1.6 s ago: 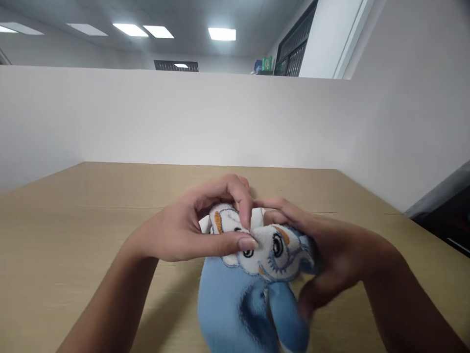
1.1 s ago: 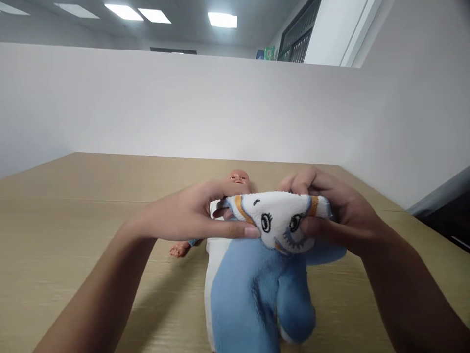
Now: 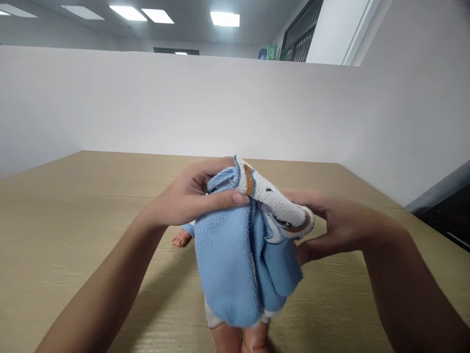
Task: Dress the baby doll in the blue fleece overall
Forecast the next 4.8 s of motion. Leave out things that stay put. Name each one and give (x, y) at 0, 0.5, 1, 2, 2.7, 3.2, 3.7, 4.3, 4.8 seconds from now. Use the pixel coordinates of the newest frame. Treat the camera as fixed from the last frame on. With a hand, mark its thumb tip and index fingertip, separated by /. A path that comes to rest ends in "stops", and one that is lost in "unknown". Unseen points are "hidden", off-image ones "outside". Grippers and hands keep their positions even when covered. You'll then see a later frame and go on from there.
blue fleece overall with elephant bib: (250, 245) (261, 230) (273, 233) (260, 247) (263, 232) (261, 226) (246, 287) (246, 320) (247, 309)
left hand: (252, 202)/(251, 193) (247, 202)/(240, 205) (250, 233)/(263, 202) (235, 209)/(247, 198) (238, 225)/(250, 210) (242, 228)/(238, 229) (237, 294)/(235, 258) (225, 302)/(223, 279) (224, 301)/(222, 267)
right hand: (296, 266)/(270, 230) (290, 201)/(273, 186) (293, 221)/(280, 185) (289, 291)/(242, 230) (306, 297)/(243, 249) (294, 257)/(281, 234) (252, 284)/(247, 241) (249, 304)/(242, 281) (251, 285)/(250, 285)

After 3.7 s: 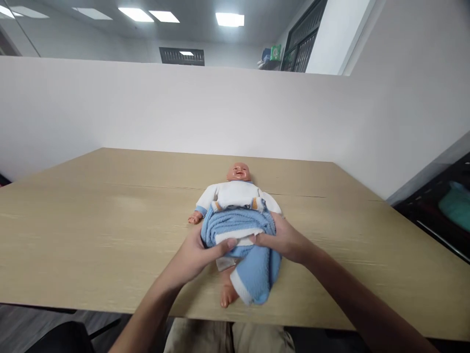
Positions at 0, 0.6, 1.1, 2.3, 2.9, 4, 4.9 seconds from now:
blue fleece overall with elephant bib: (242, 240) (242, 270) (243, 260) (237, 256) (245, 256) (250, 250) (251, 246)
left hand: (236, 239)/(235, 224) (228, 258)/(226, 247) (227, 255)/(226, 236) (213, 244)/(212, 232) (211, 240)/(213, 228) (247, 240)/(254, 240) (233, 251)/(252, 248)
right hand: (247, 237)/(245, 215) (245, 259)/(241, 245) (246, 245)/(246, 245) (242, 257)/(240, 245) (253, 238)/(248, 231) (269, 231)/(254, 228) (273, 240)/(255, 234)

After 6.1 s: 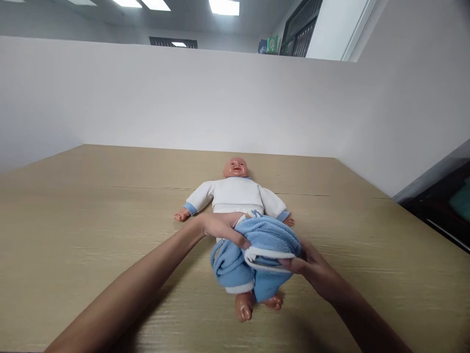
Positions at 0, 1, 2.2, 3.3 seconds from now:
blue fleece overall with elephant bib: (253, 255) (272, 302) (258, 262) (244, 260)
left hand: (246, 257)/(257, 248) (261, 302)/(267, 258) (256, 287)/(247, 256) (215, 235)/(224, 229)

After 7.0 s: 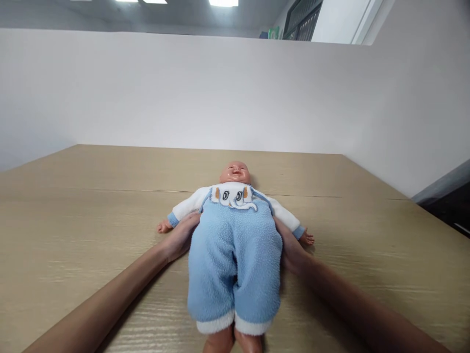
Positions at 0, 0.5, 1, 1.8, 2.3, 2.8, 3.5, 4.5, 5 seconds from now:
left hand: (211, 218)/(210, 220) (210, 210)/(215, 210) (204, 207)/(206, 209) (214, 197)/(211, 204) (205, 199)/(205, 198) (201, 204)/(204, 202) (195, 214)/(193, 208) (203, 188)/(203, 193) (216, 187)/(214, 190)

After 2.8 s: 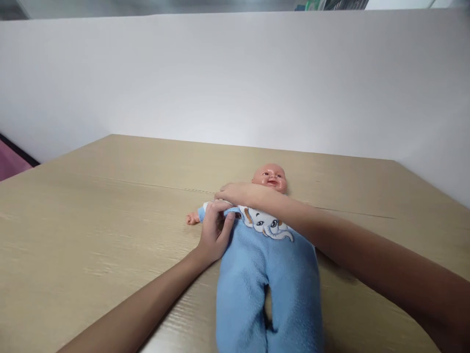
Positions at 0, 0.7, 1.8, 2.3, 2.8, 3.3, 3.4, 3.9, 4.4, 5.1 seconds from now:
blue fleece overall with elephant bib: (267, 275) (267, 278) (264, 268) (269, 263) (269, 261) (271, 264) (270, 266) (268, 268) stops
left hand: (231, 214)/(234, 211) (226, 227)/(225, 221) (232, 194)/(230, 197) (245, 193)/(241, 195) (256, 192)/(252, 191) (245, 209)/(251, 199) (244, 207)/(247, 197) (315, 219)/(307, 210) (317, 224)/(327, 210) (305, 205)/(301, 205)
right hand: (228, 205)/(222, 204) (247, 197)/(230, 192) (250, 208)/(253, 205) (260, 200)/(261, 199) (260, 195)/(259, 198) (272, 206)/(280, 202) (293, 215)/(297, 205) (343, 258)/(343, 239) (319, 214)/(329, 203) (320, 218)/(309, 223)

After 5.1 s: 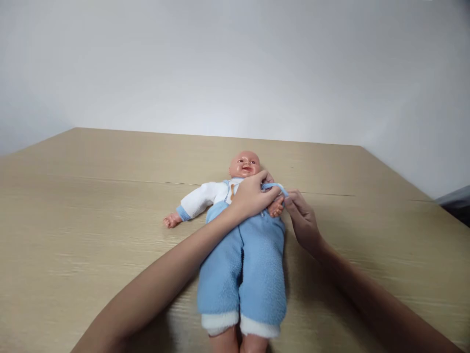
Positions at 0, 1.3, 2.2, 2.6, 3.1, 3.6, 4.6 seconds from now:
left hand: (275, 189)/(271, 189) (264, 183)/(265, 178) (244, 192)/(243, 184) (214, 208)/(216, 209) (214, 205)/(212, 209) (217, 194)/(221, 193) (287, 197)/(281, 190)
right hand: (287, 199)/(279, 204) (279, 209)/(276, 191) (302, 223)/(304, 206) (277, 212)/(280, 223) (277, 215)/(282, 213) (301, 223)/(304, 203) (283, 231)/(278, 216)

